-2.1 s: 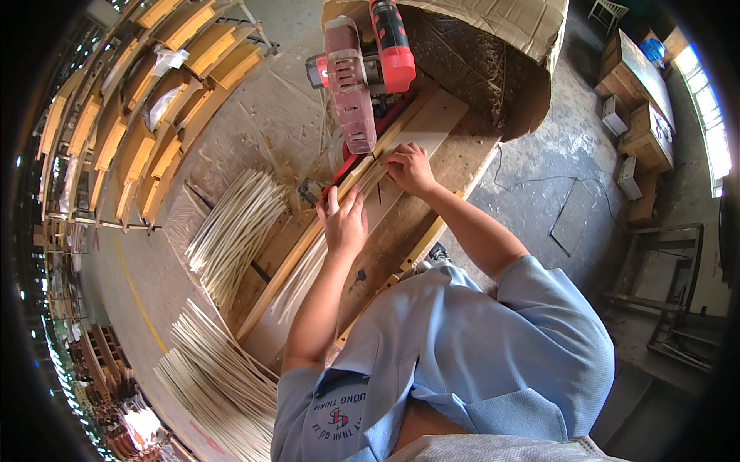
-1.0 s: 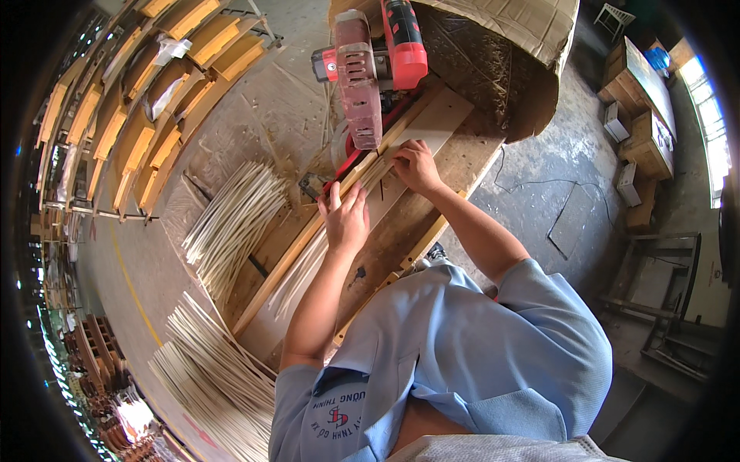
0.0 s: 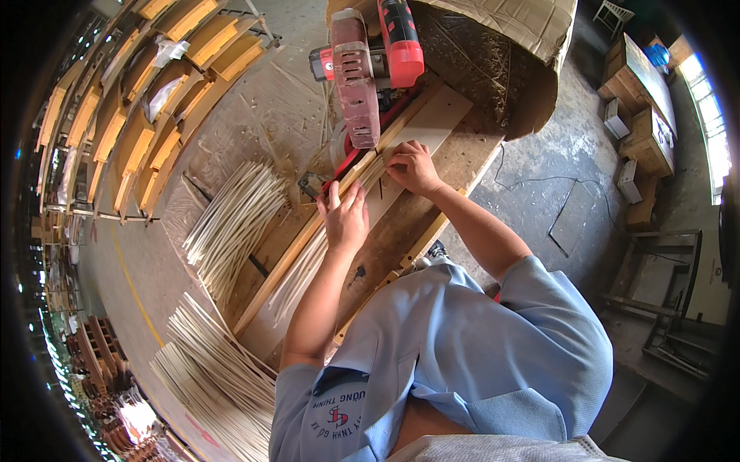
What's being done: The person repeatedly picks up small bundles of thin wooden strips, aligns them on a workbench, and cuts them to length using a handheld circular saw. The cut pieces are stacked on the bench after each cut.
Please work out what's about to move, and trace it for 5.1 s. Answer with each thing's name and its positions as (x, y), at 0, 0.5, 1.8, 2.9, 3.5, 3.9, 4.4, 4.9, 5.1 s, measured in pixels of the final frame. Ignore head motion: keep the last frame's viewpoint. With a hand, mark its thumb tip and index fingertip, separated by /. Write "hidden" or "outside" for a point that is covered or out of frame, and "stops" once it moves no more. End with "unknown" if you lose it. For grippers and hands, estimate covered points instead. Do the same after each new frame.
red circular miter saw: (367, 66) (367, 66) (367, 66) (349, 75) (368, 91) (375, 91) (383, 92) stops
left hand: (363, 205)/(362, 188) (360, 205)/(362, 188) (355, 205)/(360, 190) stops
right hand: (388, 170)/(387, 166) (388, 175)/(384, 160) (379, 197)/(373, 171) (353, 17)/(346, 15) (381, 76)/(376, 70) (386, 113)/(380, 102) (386, 137)/(379, 120) (391, 144)/(379, 128) (392, 147)/(381, 132)

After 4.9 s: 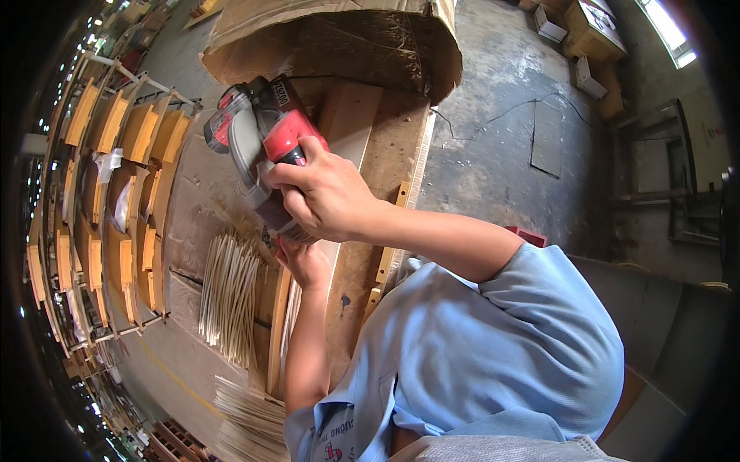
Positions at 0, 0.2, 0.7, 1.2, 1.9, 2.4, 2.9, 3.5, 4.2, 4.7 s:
red circular miter saw: (268, 144) (270, 147) (272, 150) (274, 150) (256, 139) (245, 121) stops
bundle of thin wooden strips: (297, 284) (298, 285) (297, 286) (297, 286) (300, 279) (298, 279) (296, 292) (227, 289) (206, 288) hidden
left hand: (312, 238)/(313, 226) (313, 238)/(313, 225) (314, 234)/(310, 220) (315, 233)/(311, 220) (312, 239)/(311, 223) (315, 236)/(311, 222) (311, 251)/(300, 233) (240, 266)/(224, 247) (227, 268)/(208, 268) (245, 365)/(240, 366)
right hand: (294, 194)/(276, 185) (295, 197)/(280, 187) (289, 205)/(286, 191) (299, 213)/(295, 199) (246, 142)/(260, 89) (321, 152)/(319, 147) (289, 221)/(295, 229) (251, 255)/(248, 249) (287, 286)/(286, 281) (269, 288)/(269, 285)

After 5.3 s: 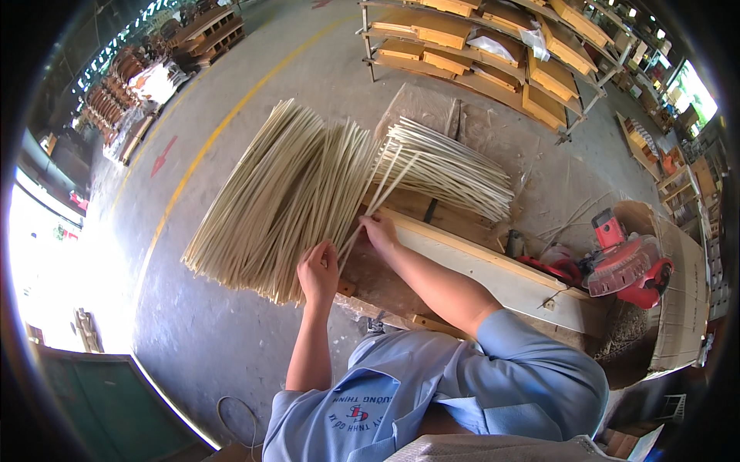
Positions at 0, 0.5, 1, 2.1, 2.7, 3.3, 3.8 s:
bundle of thin wooden strips: (362, 222) (356, 226) (357, 227) (422, 226) (484, 284) (497, 292) (484, 297)
left hand: (330, 245)/(327, 240) (327, 234)/(327, 229) (327, 233)/(327, 229) (350, 236)/(345, 229) (507, 307)/(526, 267) (522, 311)/(538, 297) (522, 315)/(529, 308)
right hand: (361, 212)/(361, 221) (350, 213)/(351, 219) (350, 212)/(349, 216) (409, 211)/(407, 217) (456, 295)/(454, 284) (467, 312)/(469, 293) (462, 298)/(463, 287)

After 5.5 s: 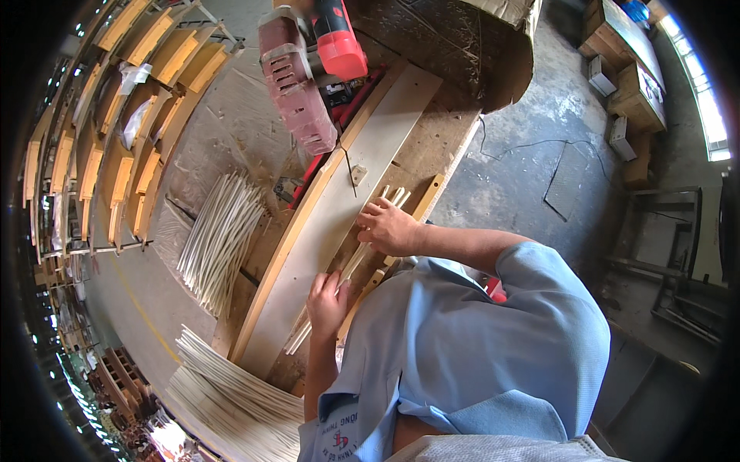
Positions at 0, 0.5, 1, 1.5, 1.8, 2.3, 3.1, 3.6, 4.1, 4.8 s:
bundle of thin wooden strips: (353, 263) (349, 256) (330, 252) (316, 236) (314, 234) (313, 233) (307, 232) stops
left hand: (346, 282)/(339, 273) (332, 279)/(329, 270) (315, 272)/(312, 261) (307, 256)/(312, 256) (306, 250)/(308, 264) (304, 247)/(307, 265) (296, 249)/(294, 255) (332, 229)/(328, 206) stops
right hand: (371, 245)/(366, 240) (364, 239)/(364, 235) (340, 227)/(343, 219) (339, 227)/(327, 213) (342, 226)/(327, 203) (342, 225)/(325, 205) (335, 224)/(321, 201) (334, 224)/(320, 190) (352, 173)/(351, 154) (351, 158)/(352, 150)

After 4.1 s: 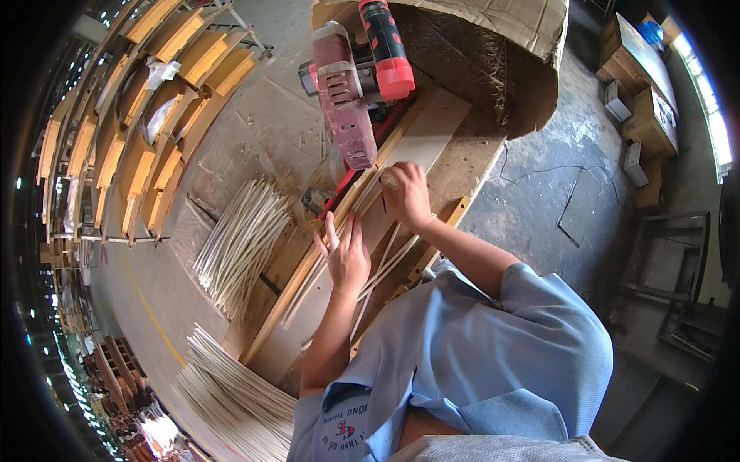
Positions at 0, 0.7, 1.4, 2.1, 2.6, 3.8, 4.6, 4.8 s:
right hand: (383, 190)/(382, 171) (381, 175)/(383, 167) (388, 175)/(385, 167) (385, 175)/(386, 170) (382, 175)/(385, 170) (381, 174)/(382, 163) (385, 176)/(385, 168) (408, 212)/(402, 206)

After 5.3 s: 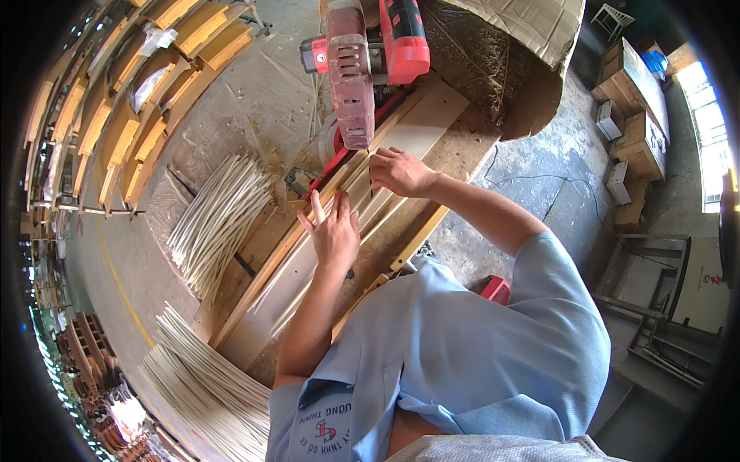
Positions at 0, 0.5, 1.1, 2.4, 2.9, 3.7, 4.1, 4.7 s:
right hand: (376, 186)/(379, 180) (371, 174)/(377, 159) (371, 174)/(378, 161) (399, 195)/(399, 189) (372, 178)/(371, 171) stops

